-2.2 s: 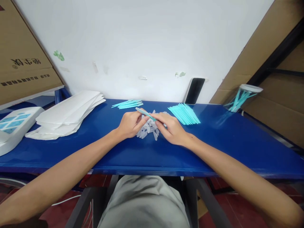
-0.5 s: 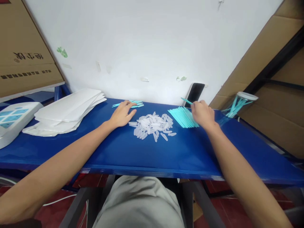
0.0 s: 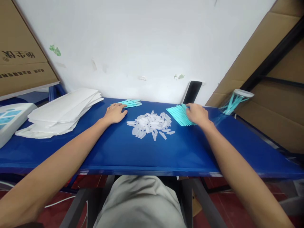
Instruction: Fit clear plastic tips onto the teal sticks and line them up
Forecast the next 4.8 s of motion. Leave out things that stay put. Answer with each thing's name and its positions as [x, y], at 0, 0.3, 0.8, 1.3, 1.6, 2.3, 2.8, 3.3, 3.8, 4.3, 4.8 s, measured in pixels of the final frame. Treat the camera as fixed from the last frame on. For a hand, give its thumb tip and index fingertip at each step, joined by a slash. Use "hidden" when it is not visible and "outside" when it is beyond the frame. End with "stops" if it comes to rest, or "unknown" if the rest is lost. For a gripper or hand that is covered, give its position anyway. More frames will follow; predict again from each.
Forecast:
teal sticks: hidden hidden hidden [130, 107] [130, 108] [130, 109] [133, 98] [156, 122] [151, 120] [151, 117] [189, 105]
clear plastic tips: hidden hidden hidden hidden hidden hidden [142, 91] [164, 131] [146, 118] [144, 116] hidden
left hand: [127, 110]/[127, 106] [126, 110]/[125, 105] [125, 111]/[125, 109] [127, 110]/[126, 109] [127, 111]/[127, 112] [128, 111]/[124, 114] [128, 105]/[129, 102] [150, 117]/[151, 114] [149, 116]/[140, 123] [140, 109]/[133, 119] [145, 119]/[136, 125]
right hand: [188, 109]/[185, 106] [188, 110]/[185, 108] [179, 109]/[175, 108] [164, 117]/[161, 120] [164, 119]/[162, 123] [162, 120]/[162, 125] [160, 118]/[157, 119] [158, 125]/[152, 123] [154, 122]/[149, 118] [159, 116]/[151, 112] [190, 106]/[187, 104]

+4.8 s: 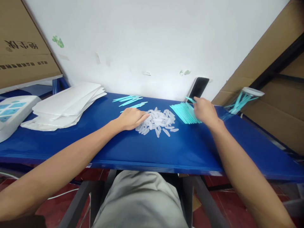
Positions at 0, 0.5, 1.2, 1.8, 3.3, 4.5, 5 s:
teal sticks: [194, 103] [194, 106] [192, 109] [191, 110] [192, 109] [194, 107] [191, 108]
left hand: [149, 115]/[139, 121] [138, 104]/[131, 112] [133, 106]/[134, 108] [133, 106]/[134, 108] [136, 109]/[133, 109] stops
right hand: [195, 103]/[192, 101] [194, 106]/[193, 104] [191, 108]/[190, 106] [189, 109]/[188, 108] [190, 106]/[189, 105] [196, 108]/[193, 103] [190, 108]/[188, 103]

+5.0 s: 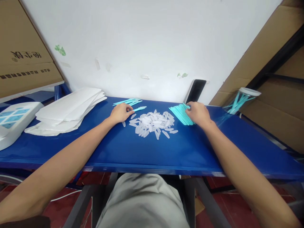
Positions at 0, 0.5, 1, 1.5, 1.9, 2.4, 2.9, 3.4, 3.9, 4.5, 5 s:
teal sticks: [135, 110] [134, 111] [146, 104] [160, 118] [159, 113] [156, 116] [156, 115] [157, 119] [156, 119] [157, 113] [201, 94]
clear plastic tips: [143, 108] [142, 108] [157, 101] [170, 120] [151, 111] [150, 115] [147, 113] [149, 117] [151, 117] [151, 113] hidden
left hand: [134, 111]/[132, 112] [131, 112]/[132, 111] [143, 107]/[145, 105] [157, 121]/[160, 118] [147, 113]/[148, 115] [151, 114]/[141, 123] [147, 111]/[144, 120] [151, 117]/[144, 123] [152, 117]/[144, 123] [151, 113]/[145, 120] [147, 115]/[139, 120]
right hand: [188, 109]/[186, 105] [174, 109]/[172, 113] [159, 121]/[157, 114] [162, 120]/[154, 114] [163, 118]/[155, 114] [161, 117]/[152, 111] [162, 117]/[154, 109] [155, 122]/[152, 113] [154, 121]/[157, 120] [159, 114]/[160, 116] [201, 97]/[196, 96]

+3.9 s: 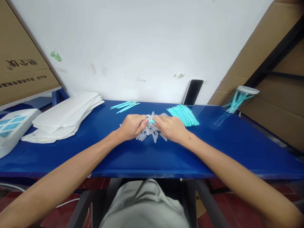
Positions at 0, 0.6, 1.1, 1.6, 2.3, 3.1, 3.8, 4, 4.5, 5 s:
teal sticks: [153, 122] [153, 117] [199, 95] [196, 108] [193, 113] [192, 113] [192, 114] [192, 114] hidden hidden
teal sticks: hidden hidden hidden hidden [129, 107] [129, 109] [130, 110] [128, 110] [147, 98] [147, 107]
clear plastic tips: hidden hidden hidden hidden hidden hidden [139, 105] [138, 106] [159, 86] [140, 103]
left hand: [148, 120]/[140, 127] [147, 117]/[141, 124] [144, 118]/[137, 124] [143, 122]/[138, 123] [123, 110]/[125, 110] [123, 112]/[125, 111] [124, 112]/[123, 114] [122, 112]/[122, 115] [137, 106]/[137, 109] [140, 109]/[139, 116]
right hand: [152, 124]/[155, 122] [156, 117]/[158, 119] [199, 97]/[194, 97] [193, 108]/[193, 106] [188, 110]/[189, 110] [189, 110]/[189, 111] [192, 107]/[192, 110] [192, 102]/[191, 102] [143, 98]/[141, 109] [151, 110]/[149, 113]

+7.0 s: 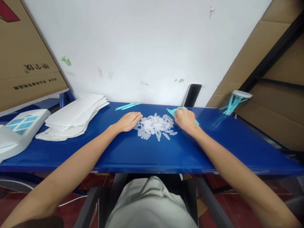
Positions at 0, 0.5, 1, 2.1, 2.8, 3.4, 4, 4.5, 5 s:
teal sticks: hidden hidden hidden hidden hidden [129, 107] [129, 107] [128, 108] [131, 101]
left hand: [143, 115]/[139, 122] [131, 107]/[131, 110] [128, 111]/[127, 107] [128, 112]/[127, 108] [128, 112]/[129, 109] [126, 112]/[128, 110] [127, 111]/[127, 111] [127, 112]/[128, 111] [128, 105]/[128, 104]
right hand: [178, 114]/[177, 117] [178, 119]/[173, 117] [177, 119]/[173, 115] [174, 118]/[172, 117] [174, 116]/[173, 117] [176, 117]/[177, 121] [173, 115]/[172, 114] [164, 116]/[163, 121] [161, 116]/[165, 125]

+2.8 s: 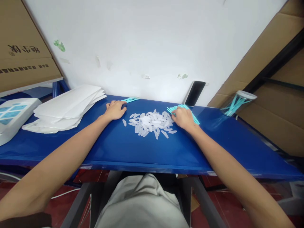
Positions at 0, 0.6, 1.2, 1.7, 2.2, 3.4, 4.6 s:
teal sticks: hidden [127, 101] [127, 102] [126, 103] [130, 95] [151, 115] [148, 119]
clear plastic tips: hidden hidden hidden hidden [139, 89] [144, 111] [142, 117]
left hand: [126, 107]/[127, 104] [124, 106]/[125, 104] [125, 106]/[125, 106] [124, 107]/[126, 106] [126, 99]/[127, 98] [143, 106]/[142, 113] [147, 119]/[138, 122]
right hand: [174, 114]/[173, 115] [175, 115]/[176, 119] [173, 113]/[172, 112] [164, 114]/[162, 119] [161, 113]/[164, 123] [154, 120]/[148, 115] [154, 123]/[144, 117]

